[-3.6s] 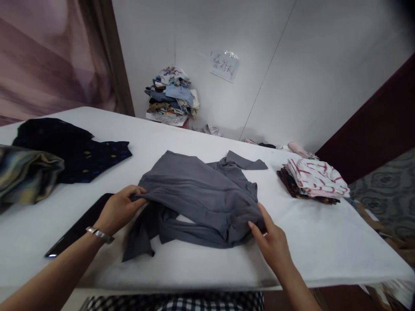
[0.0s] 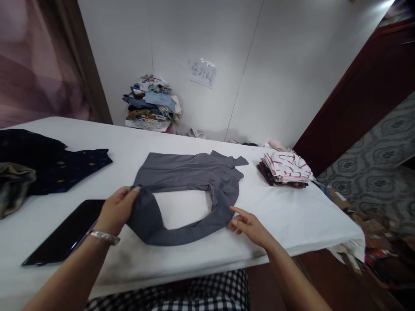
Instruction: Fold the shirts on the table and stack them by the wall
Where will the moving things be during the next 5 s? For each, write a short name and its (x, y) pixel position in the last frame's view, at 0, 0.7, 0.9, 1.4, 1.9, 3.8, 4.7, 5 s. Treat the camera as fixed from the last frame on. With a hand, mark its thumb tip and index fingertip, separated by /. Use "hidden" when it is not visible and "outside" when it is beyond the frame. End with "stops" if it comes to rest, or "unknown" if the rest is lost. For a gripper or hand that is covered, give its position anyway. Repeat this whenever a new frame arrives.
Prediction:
right hand: (232, 222)/(228, 208) (233, 198)/(227, 197) (241, 203)/(235, 200) (241, 206)/(232, 203) (230, 172)/(232, 177) (237, 182)/(236, 182) (242, 147)/(244, 149) (251, 131)/(250, 133)

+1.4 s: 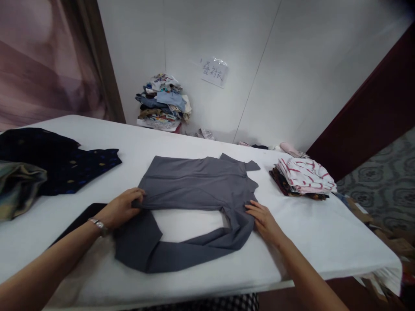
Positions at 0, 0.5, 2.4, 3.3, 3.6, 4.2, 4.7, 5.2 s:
gray long-sleeved shirt: (200, 188) (199, 177) (200, 175) (200, 177) (202, 177) (201, 176) (205, 178) (209, 178)
right hand: (254, 218)/(244, 213) (242, 177)/(244, 184) (249, 189)/(247, 189) (262, 154)/(263, 157) (268, 135)/(267, 137) (249, 191)/(248, 186) (249, 206)/(242, 200) (259, 197)/(251, 196)

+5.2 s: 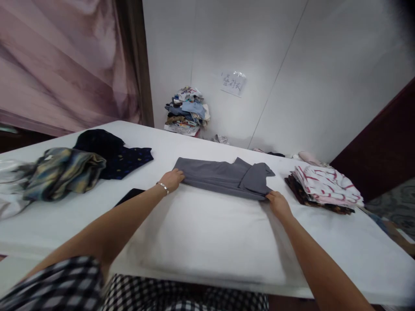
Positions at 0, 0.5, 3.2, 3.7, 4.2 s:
gray long-sleeved shirt: (224, 177) (226, 194) (222, 191) (220, 192) (220, 193)
left hand: (177, 179)/(182, 184) (175, 202)/(174, 196) (187, 220)/(186, 202) (222, 206)/(224, 197) unknown
right hand: (272, 201)/(264, 200) (283, 227)/(278, 219) (229, 211)/(217, 203) (247, 220)/(238, 214) (258, 216)/(254, 208)

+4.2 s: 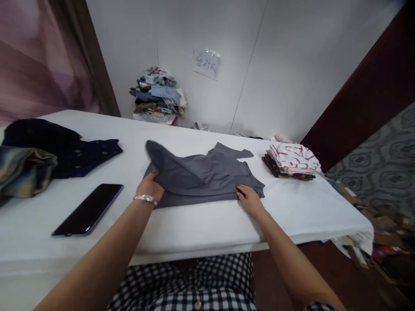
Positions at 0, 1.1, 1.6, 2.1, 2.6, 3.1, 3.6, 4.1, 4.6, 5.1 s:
gray long-sleeved shirt: (201, 178) (201, 180) (201, 180) (200, 181) (199, 181) (196, 180) (197, 180) (201, 181) (204, 184) (198, 188)
right hand: (238, 193)/(235, 187) (257, 192)/(251, 186) (257, 194)/(250, 193) (235, 171)/(235, 175) (233, 171)/(234, 174) (241, 168)/(240, 173) (249, 180)/(247, 180) (224, 188)/(225, 178) stops

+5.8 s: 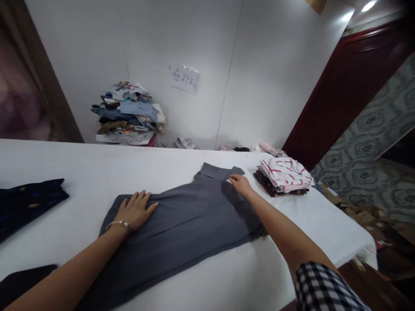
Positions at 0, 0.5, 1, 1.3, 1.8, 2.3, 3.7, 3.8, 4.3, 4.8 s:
gray long-sleeved shirt: (188, 229) (184, 235) (186, 236) (184, 237) (186, 237) (185, 235) (188, 225) (187, 225) (188, 228) (188, 231)
left hand: (155, 204)/(148, 193) (155, 206)/(149, 195) (155, 205)/(149, 195) (155, 205)/(149, 195) (156, 205)/(150, 195) (154, 206)/(149, 195) (153, 200)/(148, 190) (146, 198)/(145, 197) (133, 212)/(141, 213) (126, 224)/(134, 225)
right hand: (230, 181)/(228, 178) (218, 167)/(219, 168) (218, 160)/(220, 164) (199, 169)/(206, 173) (208, 158)/(206, 159) (211, 164)/(212, 163) (232, 130)/(232, 126) (235, 133)/(235, 129) (266, 184)/(266, 172) (288, 196)/(288, 186)

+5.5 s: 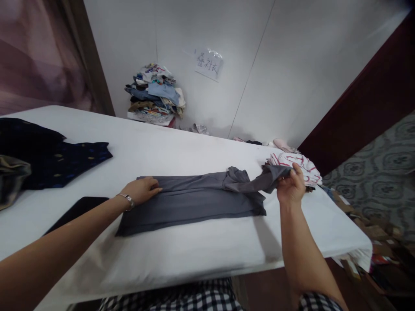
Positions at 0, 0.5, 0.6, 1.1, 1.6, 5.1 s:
gray long-sleeved shirt: (195, 199) (193, 200) (195, 199) (195, 199) (193, 198) (185, 198)
left hand: (162, 187)/(155, 191) (168, 180)/(168, 180) (170, 182)/(169, 179) (180, 173)/(180, 174) unknown
right hand: (292, 171)/(295, 165) (229, 160)/(227, 155) (233, 171)/(230, 167) (233, 179)/(229, 178) (242, 176)/(244, 178) (235, 168)/(236, 170)

